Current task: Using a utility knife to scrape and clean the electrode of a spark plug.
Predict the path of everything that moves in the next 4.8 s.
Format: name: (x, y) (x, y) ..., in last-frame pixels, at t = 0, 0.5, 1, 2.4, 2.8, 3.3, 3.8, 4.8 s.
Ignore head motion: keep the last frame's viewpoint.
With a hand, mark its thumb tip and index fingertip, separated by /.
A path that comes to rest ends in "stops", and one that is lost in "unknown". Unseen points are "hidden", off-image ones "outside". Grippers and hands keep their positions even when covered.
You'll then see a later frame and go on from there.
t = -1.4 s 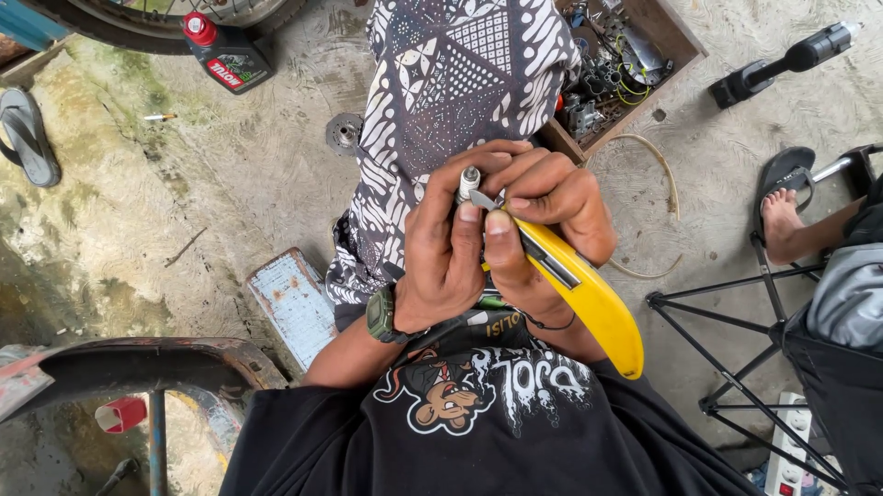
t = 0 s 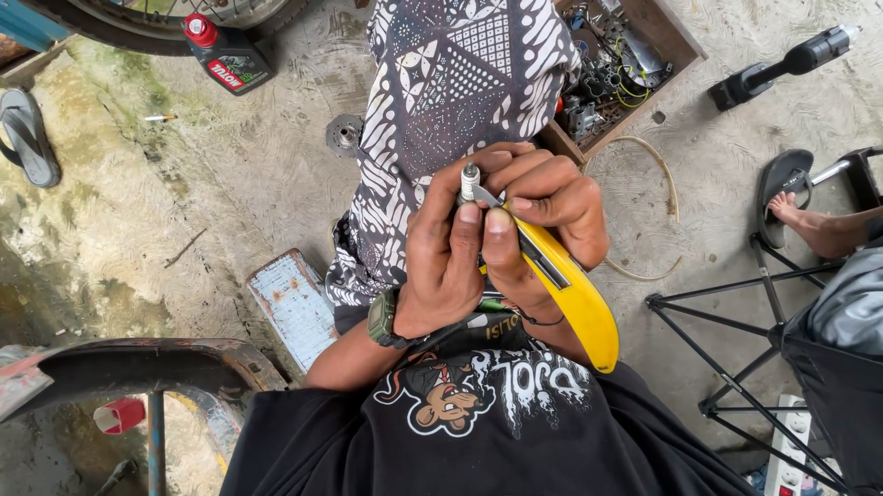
spark plug with white insulator: (469, 189) (468, 187) (467, 187) (464, 211) (457, 158) (443, 136) (436, 125) (406, 108)
yellow and grey utility knife: hidden hidden hidden (430, 173) (461, 263) (433, 276) stops
left hand: (469, 207)/(493, 158) (466, 202)/(487, 153) (466, 203)/(493, 156) (458, 241)/(509, 190) (447, 175)/(485, 144) (436, 152)/(467, 127) (425, 139)/(460, 111) (396, 130)/(431, 112)
right hand: (499, 210)/(524, 214) (503, 202)/(528, 211) (501, 207)/(528, 211) (492, 219)/(523, 209) (460, 275)/(464, 245) (460, 287)/(466, 277) (463, 284)/(470, 269) (541, 273)/(523, 264)

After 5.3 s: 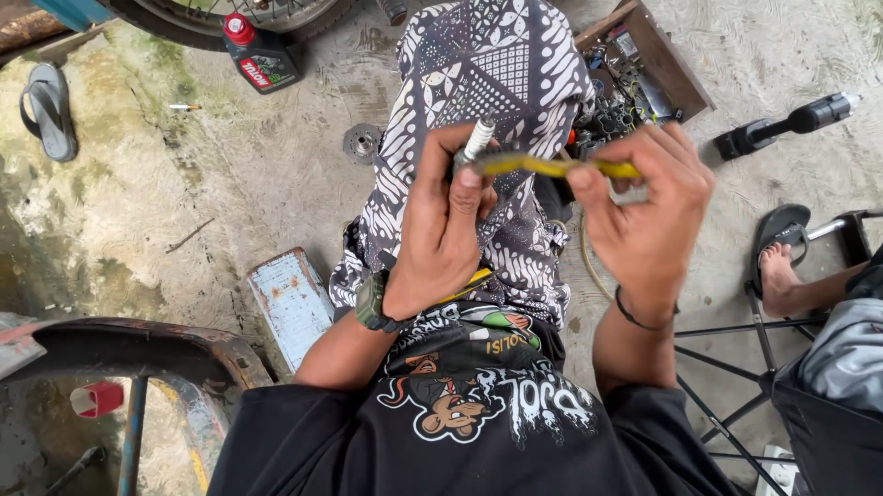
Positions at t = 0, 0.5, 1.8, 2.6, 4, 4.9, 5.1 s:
spark plug with white insulator: (473, 146) (464, 152) (474, 156) (456, 154) (452, 153) (452, 128) (462, 135)
yellow and grey utility knife: (466, 282) (466, 282) (466, 282) (466, 282) (466, 282) (466, 282) (436, 283)
thin yellow wire brush: (555, 168) (605, 144) (543, 144) (543, 143) (501, 236) (444, 287) (444, 287)
left hand: (469, 170)/(483, 144) (467, 172)/(480, 151) (455, 178)/(491, 168) (469, 169)/(473, 151) (465, 174)/(449, 141) (474, 148)/(448, 100) (483, 154)/(444, 85)
right hand: (576, 181)/(588, 183) (608, 154)/(628, 162) (566, 154)/(579, 147) (564, 134)/(583, 130) (482, 244)/(494, 235) (466, 296)/(476, 279) (469, 290)/(478, 273)

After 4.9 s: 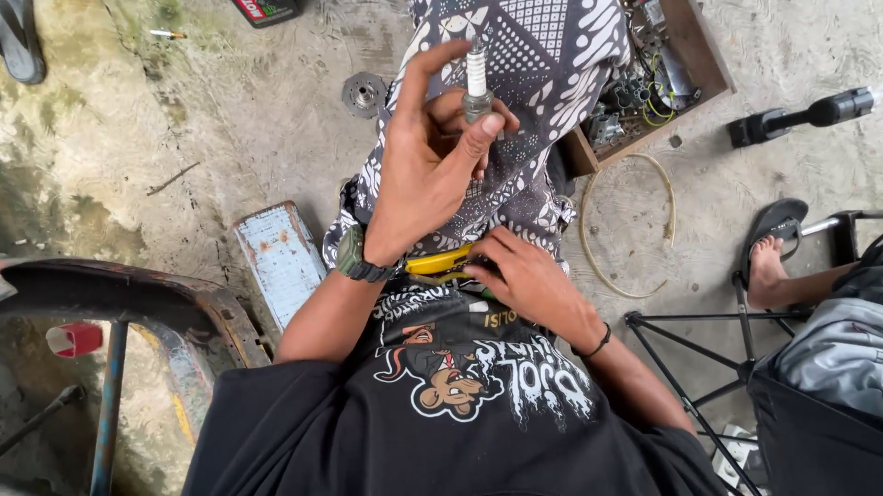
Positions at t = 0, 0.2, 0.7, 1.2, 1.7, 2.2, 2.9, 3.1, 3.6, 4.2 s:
spark plug with white insulator: (476, 91) (486, 99) (486, 110) (483, 113) (498, 117) (489, 130) (492, 155) (491, 176) (491, 214) (490, 228)
yellow and grey utility knife: (440, 262) (444, 263) (528, 230) (506, 229) (558, 226) (591, 131) (602, 214) (612, 196) (585, 204) (559, 232)
left hand: (499, 117)/(474, 57) (506, 124)/(472, 39) (513, 140)/(484, 56) (514, 161)/(482, 58) (526, 175)/(494, 64) (515, 180)/(485, 78) (517, 209)/(489, 104) (518, 224)/(486, 121) (516, 243)/(493, 159) (512, 260)/(501, 176)
right hand: (466, 271)/(477, 254) (470, 265)/(480, 248) (527, 247)/(529, 224) (490, 243)/(505, 229) (547, 239)/(526, 220) (620, 150)/(591, 122) (605, 243)/(598, 195) (605, 255)/(616, 220) (619, 247)/(600, 210) (544, 269)/(566, 244)

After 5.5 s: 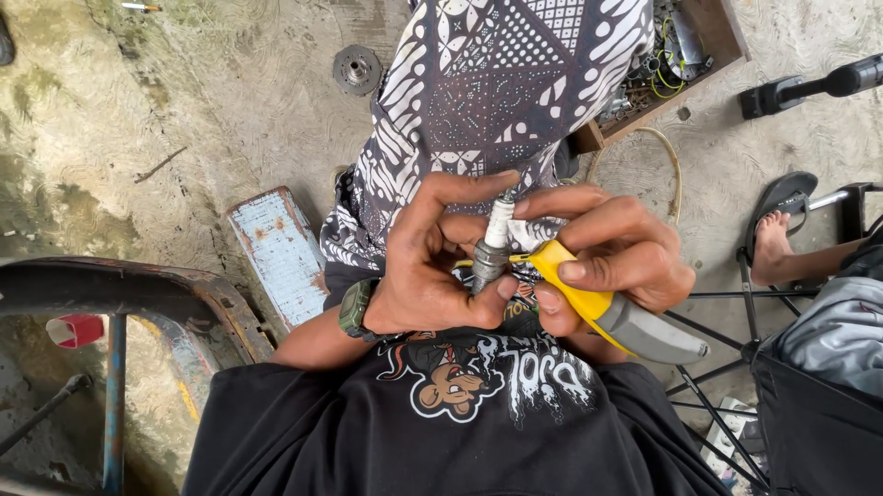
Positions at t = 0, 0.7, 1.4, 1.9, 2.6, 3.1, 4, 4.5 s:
spark plug with white insulator: (495, 238) (505, 185) (499, 101) (506, 178) (540, 198) (530, 192) (516, 214) (512, 216)
yellow and grey utility knife: (607, 306) (607, 260) (603, 182) (599, 276) (649, 312) (648, 287) (645, 293) (642, 293)
left hand: (518, 277)/(504, 183) (532, 222)/(507, 119) (534, 142)/(497, 34) (536, 230)/(489, 116) (567, 240)/(529, 149) (551, 238)/(541, 126) (539, 256)/(525, 153) (536, 258)/(525, 152)
right hand: (545, 288)/(576, 273) (543, 236)/(587, 216) (540, 148)/(578, 123) (539, 233)/(582, 219) (585, 254)/(625, 243) (581, 270)/(592, 223) (575, 278)/(609, 236) (574, 281)/(610, 239)

